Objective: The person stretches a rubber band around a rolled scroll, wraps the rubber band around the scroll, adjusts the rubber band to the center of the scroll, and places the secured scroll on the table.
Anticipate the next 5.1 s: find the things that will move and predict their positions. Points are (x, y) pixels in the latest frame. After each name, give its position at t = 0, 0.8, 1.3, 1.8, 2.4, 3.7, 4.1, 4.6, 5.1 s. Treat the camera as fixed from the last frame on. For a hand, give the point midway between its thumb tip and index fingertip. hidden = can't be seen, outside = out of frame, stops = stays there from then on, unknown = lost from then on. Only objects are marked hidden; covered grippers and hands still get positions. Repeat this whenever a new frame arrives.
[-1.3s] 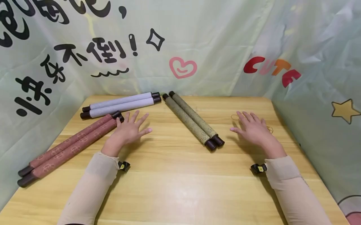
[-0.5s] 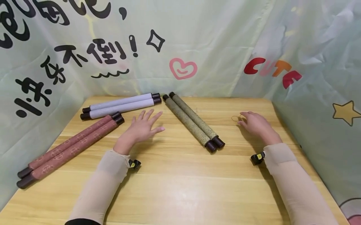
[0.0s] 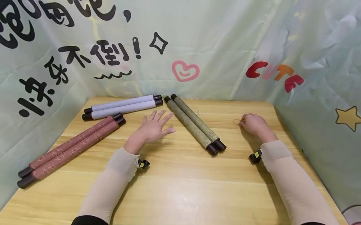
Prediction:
yellow rubber band: (237, 121) (237, 123) (233, 120) (227, 116) (218, 115) (208, 124) (207, 123) (207, 122) (208, 119)
left hand: (176, 121) (190, 119) (200, 117) (204, 115) (206, 113) (210, 122) (209, 122) (207, 122) (205, 121)
right hand: (244, 122) (245, 125) (240, 120) (232, 117) (223, 115) (213, 122) (213, 123) (214, 122) (218, 119)

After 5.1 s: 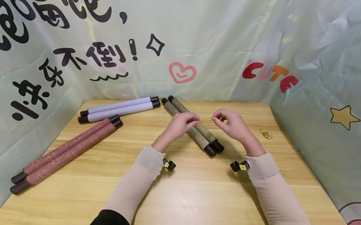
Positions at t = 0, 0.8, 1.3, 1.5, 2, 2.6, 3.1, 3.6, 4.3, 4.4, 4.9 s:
yellow rubber band: (206, 119) (207, 121) (210, 122) (208, 116) (210, 123) (213, 121) (221, 119) (226, 119) stops
left hand: (202, 122) (205, 118) (208, 128) (208, 123) (208, 125) (207, 127) (208, 124) (210, 129) (207, 139) (207, 139) (211, 141)
right hand: (216, 119) (214, 119) (217, 117) (217, 117) (217, 118) (225, 117) (228, 115) (232, 114) (231, 115) stops

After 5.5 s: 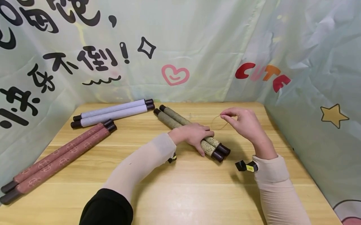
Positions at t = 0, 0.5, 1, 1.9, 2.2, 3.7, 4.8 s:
olive-green patterned scroll: (191, 132) (186, 133) (180, 134) (172, 132) (170, 132) (168, 136) (176, 141)
yellow rubber band: (219, 122) (221, 123) (221, 122) (214, 125) (213, 126) (211, 130) (216, 144)
left hand: (212, 147) (216, 141) (212, 136) (204, 128) (202, 127) (200, 134) (207, 147)
right hand: (224, 117) (224, 116) (225, 116) (222, 120) (222, 123) (218, 122) (218, 127)

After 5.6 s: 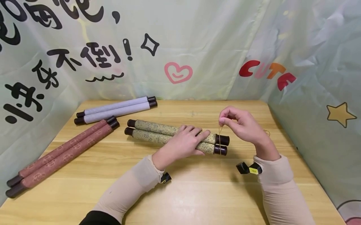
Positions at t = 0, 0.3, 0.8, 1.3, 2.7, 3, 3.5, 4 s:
olive-green patterned scroll: (177, 136) (174, 134) (171, 133) (169, 131) (170, 123) (169, 122) (167, 121) (165, 120)
yellow rubber band: (220, 139) (217, 134) (214, 128) (217, 126) (213, 113) (210, 110) (208, 108) (204, 108)
left hand: (211, 144) (208, 141) (205, 134) (204, 131) (201, 119) (198, 115) (196, 113) (193, 112)
right hand: (223, 122) (221, 119) (218, 116) (220, 113) (223, 109) (223, 109) (220, 111) (213, 115)

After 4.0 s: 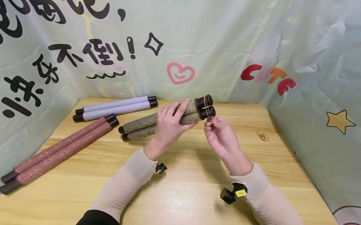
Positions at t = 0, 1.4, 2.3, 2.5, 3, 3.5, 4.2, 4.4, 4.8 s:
olive-green patterned scroll: (168, 120) (164, 122) (165, 127) (165, 129) (165, 134) (166, 135) (168, 139) (169, 137) (168, 127)
yellow rubber band: (207, 109) (202, 106) (207, 114) (207, 115) (208, 119) (212, 119) (200, 127) (197, 125) (196, 115)
left hand: (196, 113) (193, 113) (198, 120) (199, 122) (200, 126) (197, 128) (201, 133) (199, 129) (195, 118)
right hand: (216, 116) (217, 114) (215, 114) (214, 115) (213, 121) (217, 120) (205, 125) (201, 127) (202, 125)

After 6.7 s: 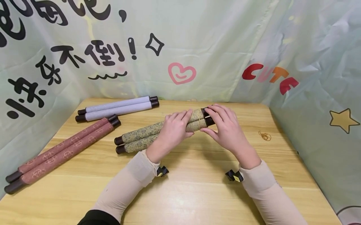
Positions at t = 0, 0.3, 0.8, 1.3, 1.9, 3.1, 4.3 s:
olive-green patterned scroll: (167, 131) (167, 132) (166, 134) (167, 140) (169, 141) (177, 138) (178, 135)
yellow rubber band: (200, 119) (201, 123) (201, 131) (200, 138) (201, 140) (207, 137) (211, 134)
left hand: (196, 122) (198, 126) (198, 132) (197, 139) (198, 141) (167, 139) (162, 136)
right hand: (207, 121) (208, 125) (208, 133) (205, 138) (204, 140) (211, 138) (214, 135)

